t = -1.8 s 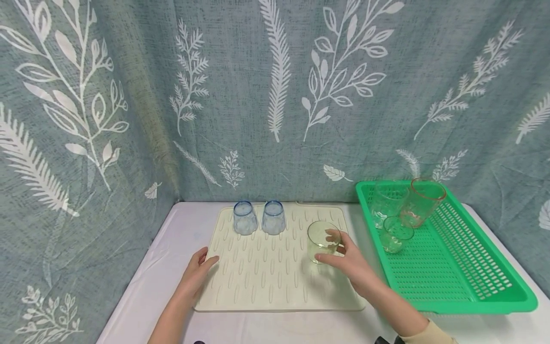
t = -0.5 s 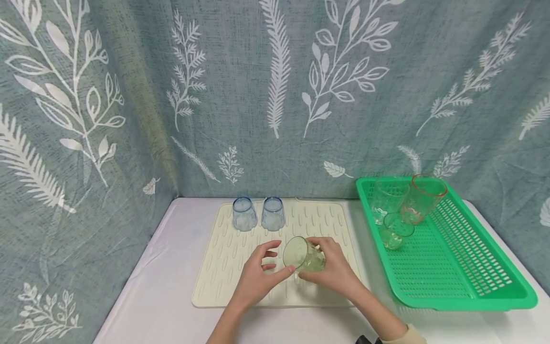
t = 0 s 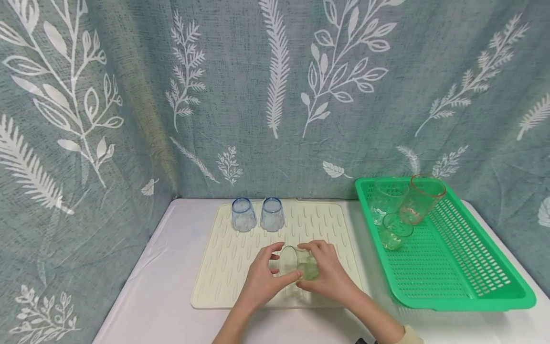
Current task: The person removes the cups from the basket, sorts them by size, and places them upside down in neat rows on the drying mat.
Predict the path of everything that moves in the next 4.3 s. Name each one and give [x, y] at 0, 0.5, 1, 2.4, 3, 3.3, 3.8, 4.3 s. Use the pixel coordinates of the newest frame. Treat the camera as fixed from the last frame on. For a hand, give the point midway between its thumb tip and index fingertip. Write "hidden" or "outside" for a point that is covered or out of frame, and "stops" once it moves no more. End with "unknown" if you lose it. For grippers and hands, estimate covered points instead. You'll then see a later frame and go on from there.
small green translucent cup: [298, 262] [299, 261] [296, 253] [303, 224] [300, 215] stops
left hand: [282, 253] [277, 251] [270, 245] [203, 250] [199, 255] stops
right hand: [286, 261] [286, 255] [295, 243] [299, 214] [291, 205] [290, 205] [289, 206] [295, 204]

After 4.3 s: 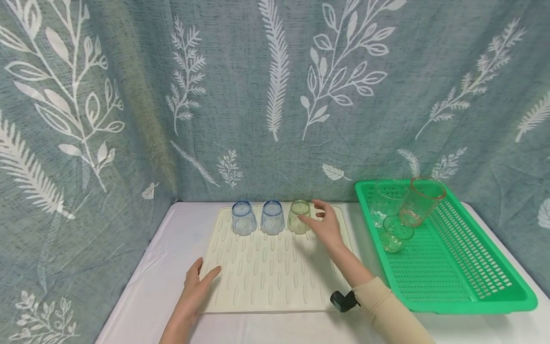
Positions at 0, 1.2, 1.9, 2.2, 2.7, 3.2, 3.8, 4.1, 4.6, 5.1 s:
small green translucent cup: [396, 234] [396, 234] [396, 234] [396, 234] [396, 234] [396, 233] [401, 229] [404, 221] [379, 222] [341, 231]
right hand: [295, 207] [379, 208] [390, 224] [388, 229] [385, 230] [383, 228] [388, 223] [389, 218] [366, 218] [328, 229]

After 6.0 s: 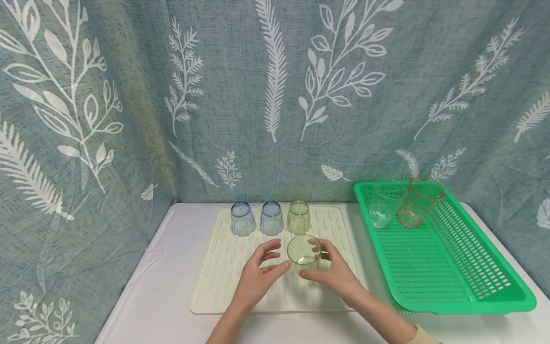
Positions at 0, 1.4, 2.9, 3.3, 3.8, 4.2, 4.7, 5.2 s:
small green translucent cup: [304, 255] [299, 264] [310, 242] [326, 230] [331, 221] [328, 218] stops
left hand: [275, 246] [279, 252] [240, 247] [204, 249] [196, 258] [196, 259] unknown
right hand: [292, 252] [284, 261] [308, 233] [322, 222] [323, 211] [319, 207] [314, 207] [314, 206]

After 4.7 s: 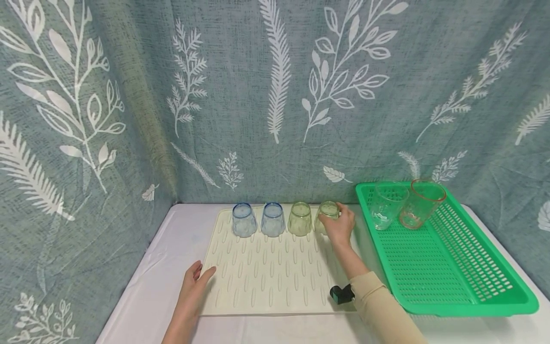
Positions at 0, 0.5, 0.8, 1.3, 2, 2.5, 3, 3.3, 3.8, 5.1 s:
tall pink translucent cup: [421, 204] [421, 204] [421, 204] [421, 204] [421, 204] [421, 204] [421, 204] [423, 204] [421, 205] [441, 188]
right hand: [316, 208] [316, 207] [316, 202] [322, 199] [368, 185] [403, 175] [417, 187] [416, 196] [409, 204] [424, 182]

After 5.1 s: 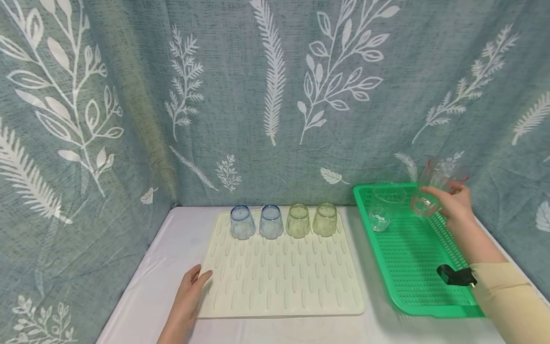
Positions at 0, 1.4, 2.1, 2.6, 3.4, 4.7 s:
tall pink translucent cup: [437, 188] [375, 201] [329, 236] [315, 252] [306, 265] [289, 275]
right hand: [421, 183] [358, 198] [316, 235] [302, 249] [294, 261] [281, 276]

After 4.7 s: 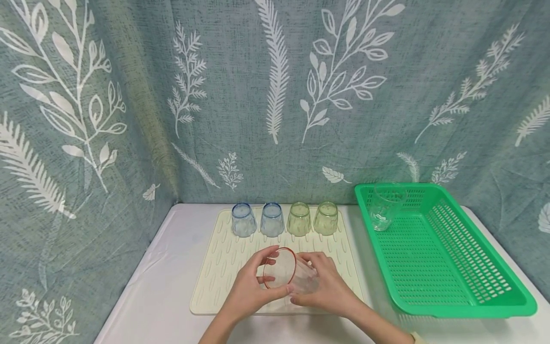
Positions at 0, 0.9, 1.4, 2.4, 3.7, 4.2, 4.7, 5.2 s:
tall pink translucent cup: [290, 273] [290, 260] [280, 256] [261, 248] [238, 253] [233, 254] stops
left hand: [276, 262] [250, 249] [240, 247] [194, 249] [189, 259] unknown
right hand: [282, 274] [297, 250] [290, 253] [270, 234] [223, 238] [218, 239] [220, 239] [232, 237]

